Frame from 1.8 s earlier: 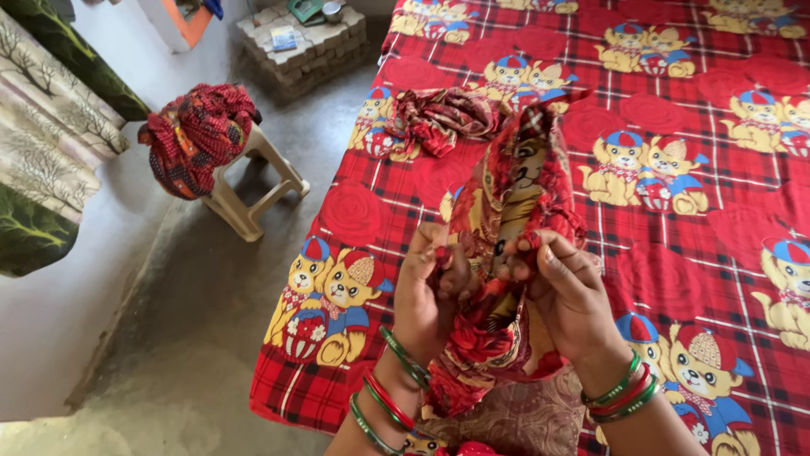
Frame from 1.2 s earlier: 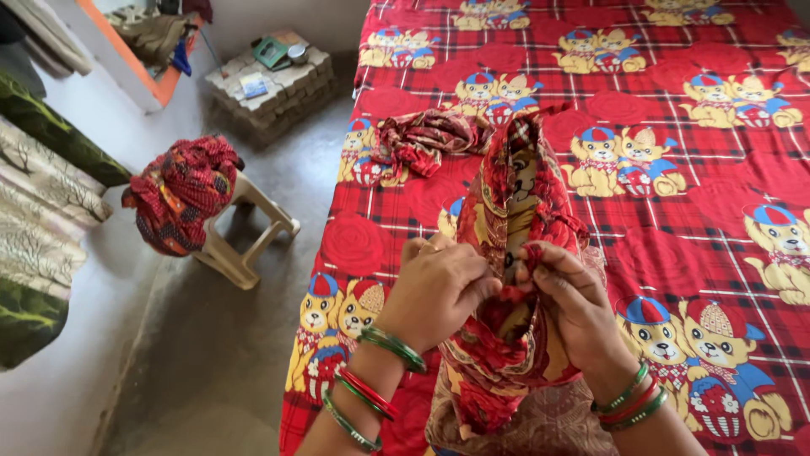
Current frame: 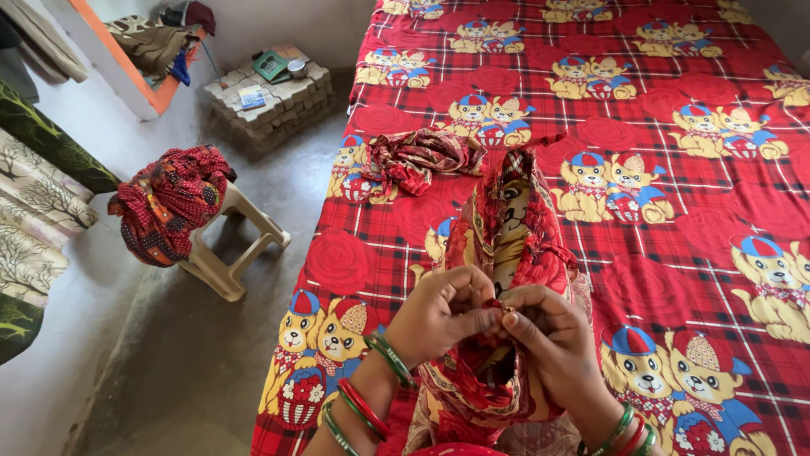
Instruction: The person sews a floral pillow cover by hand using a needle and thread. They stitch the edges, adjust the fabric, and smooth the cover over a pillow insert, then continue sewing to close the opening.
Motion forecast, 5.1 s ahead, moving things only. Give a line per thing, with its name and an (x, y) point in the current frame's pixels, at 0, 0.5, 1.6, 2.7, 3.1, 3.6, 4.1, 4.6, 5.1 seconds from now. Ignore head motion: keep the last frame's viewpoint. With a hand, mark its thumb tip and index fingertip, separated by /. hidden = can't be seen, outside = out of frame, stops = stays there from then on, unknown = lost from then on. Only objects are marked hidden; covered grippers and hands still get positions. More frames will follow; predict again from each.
pillow in red floral cover: (501, 285) (500, 276) (489, 276) (494, 271) (496, 268) (497, 263) (499, 274) (496, 268) (465, 265)
left hand: (497, 317)/(489, 308) (493, 327)/(494, 318) (485, 298)/(470, 294) (473, 275)/(478, 285) (454, 246)/(459, 255) (508, 239)/(466, 197) (515, 266)/(463, 198) (467, 214)/(454, 195) (460, 171)/(471, 181)
right hand: (514, 316)/(508, 305) (515, 297)/(512, 296) (483, 325)/(494, 311) (495, 309)/(507, 309) (492, 304)/(504, 311) (482, 331)/(493, 334) (517, 232)/(538, 203) (516, 210)/(523, 199) (491, 217)/(495, 206)

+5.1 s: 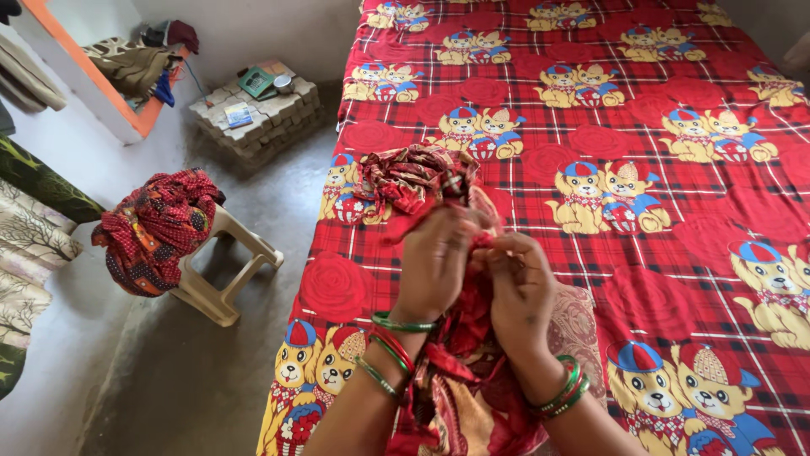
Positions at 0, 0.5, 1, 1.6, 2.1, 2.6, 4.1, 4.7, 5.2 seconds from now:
pillow in red floral cover: (471, 317) (459, 325) (471, 323) (472, 322) (473, 321) (481, 319) (485, 320) stops
left hand: (462, 216)/(473, 225) (480, 246)/(492, 237) (477, 265)/(469, 250) (477, 251)/(466, 243) (486, 241)/(477, 240) (456, 234)/(461, 234) (418, 226)/(432, 248) (453, 259)/(471, 251) (484, 269)/(482, 241)
right hand: (496, 256)/(500, 245) (480, 264)/(482, 289) (522, 244)/(498, 251) (487, 272)/(479, 264) (489, 271)/(499, 250) (572, 255)/(549, 252) (504, 272)/(501, 247) (511, 251)/(497, 236) (499, 258)/(494, 248)

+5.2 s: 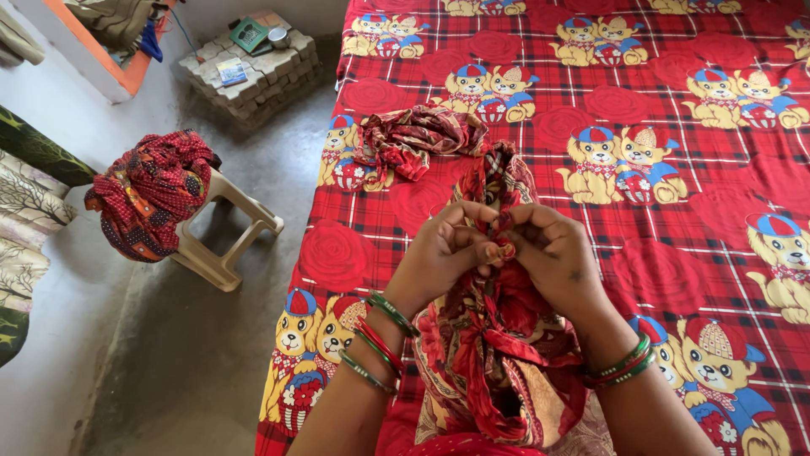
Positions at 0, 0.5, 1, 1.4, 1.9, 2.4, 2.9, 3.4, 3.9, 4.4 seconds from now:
pillow in red floral cover: (496, 301) (493, 296) (496, 298) (500, 296) (491, 307) (487, 295) (490, 288) (503, 282) (523, 279) (577, 279)
left hand: (493, 247)/(492, 217) (492, 233)/(485, 230) (488, 236)/(494, 237) (500, 234)/(489, 230) (507, 228)/(493, 232) (445, 190)/(450, 208) (458, 220)/(455, 197) (482, 252)/(475, 214) (504, 265)/(498, 224) (511, 299)/(522, 262)
right hand: (509, 236)/(505, 225) (509, 232)/(502, 232) (511, 220)/(514, 225) (515, 243)/(501, 234) (492, 256)/(506, 242) (504, 268)/(517, 273) (482, 290)/(510, 232) (501, 282)/(523, 215) (533, 267)/(512, 233) (519, 332)/(527, 283)

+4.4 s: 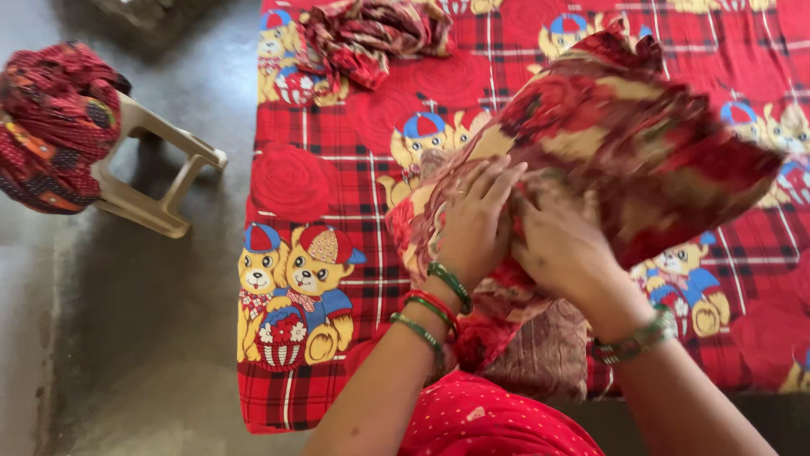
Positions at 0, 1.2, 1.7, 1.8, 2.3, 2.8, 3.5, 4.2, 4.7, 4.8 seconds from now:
pillow in red floral cover: (576, 177) (532, 215) (548, 219) (542, 213) (532, 229) (593, 181) outside outside stops
left hand: (505, 208)/(516, 166) (546, 171)/(497, 140) (501, 205)/(489, 225) (488, 208)/(473, 222) (538, 204)/(519, 183) (614, 122)/(590, 127) outside (662, 9)/outside (590, 88)/(616, 61) (578, 104)/(602, 78)
right hand: (514, 242)/(519, 190) (555, 189)/(570, 170) (551, 194)/(558, 192) (538, 202)/(544, 194) (550, 215)/(584, 200) (626, 145)/(649, 145) outside (762, 8)/(693, 5) (735, 70)/(653, 63) (716, 86)/(636, 80)

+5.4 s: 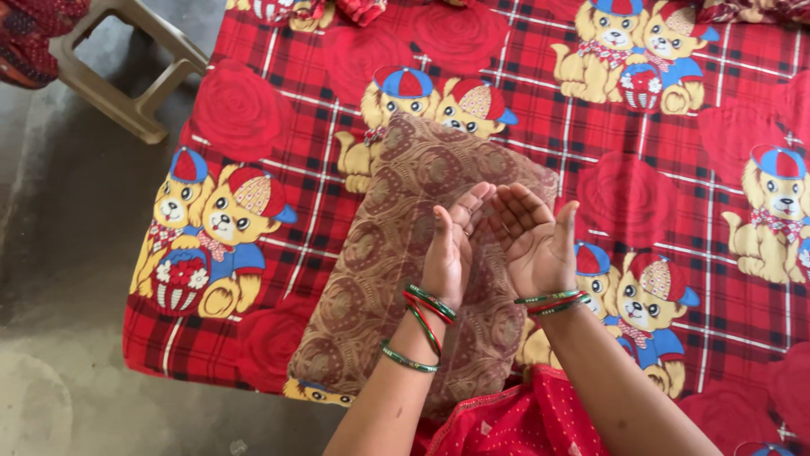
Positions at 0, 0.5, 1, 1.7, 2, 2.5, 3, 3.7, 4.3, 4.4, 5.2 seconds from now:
empty red floral pillow cover: (348, 8) (348, 8) (348, 8) (348, 8) (348, 8) (348, 8) (348, 8) (348, 8) outside outside (369, 29)
brown patterned pillow: (424, 266) (424, 266) (437, 256) (454, 250) (454, 248) (452, 251) (386, 205) (402, 210) stops
left hand: (434, 206)/(486, 183) (443, 269)/(434, 232) (434, 290)/(430, 248) (397, 310)/(399, 261) (417, 264)/(410, 217) (408, 201)/(404, 193) (358, 157)/(338, 119) (377, 92)/(365, 68) (375, 94)/(361, 68) (375, 94)/(361, 67) (373, 125)/(374, 99)
right hand: (577, 202)/(515, 188) (441, 265)/(454, 221) (437, 261)/(454, 216) (429, 266)/(458, 218) (439, 237)/(477, 202) (450, 196)/(465, 208) (371, 164)/(386, 127) (381, 73)/(391, 60) (376, 78)/(384, 31) (376, 76)/(384, 33) (432, 123)/(429, 106)

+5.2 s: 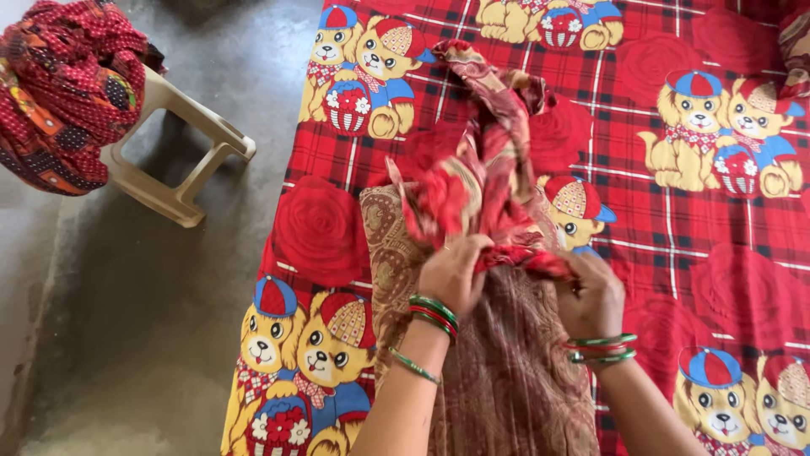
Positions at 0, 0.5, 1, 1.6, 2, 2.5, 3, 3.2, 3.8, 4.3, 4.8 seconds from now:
empty red floral pillow cover: (487, 177) (523, 226) (568, 227) (542, 73) (501, 70) (481, 117) (476, 105) (475, 107) (475, 92) (467, 86) (478, 85)
brown patterned pillow: (481, 342) (481, 342) (481, 342) (481, 342) (481, 342) (481, 342) (481, 342) (481, 342) (481, 342) (469, 302) (477, 309)
left hand: (479, 268)/(482, 243) (401, 266)/(408, 247) (434, 261)/(423, 249) (394, 61)/(392, 8) (401, 147)/(384, 93) (449, 232)/(444, 219) (446, 180)/(433, 168) (406, 163)/(411, 150) (383, 116)/(390, 85) (392, 167)/(382, 158) (405, 170)/(400, 156)
right hand: (558, 271)/(553, 251) (661, 294)/(661, 263) (751, 257)/(728, 238) outside (644, 111)/(636, 91) (546, 227)/(540, 201) (559, 173)/(558, 164) (577, 164)/(577, 151) (636, 103)/(630, 94) (491, 200)/(504, 183) (479, 222)/(496, 211)

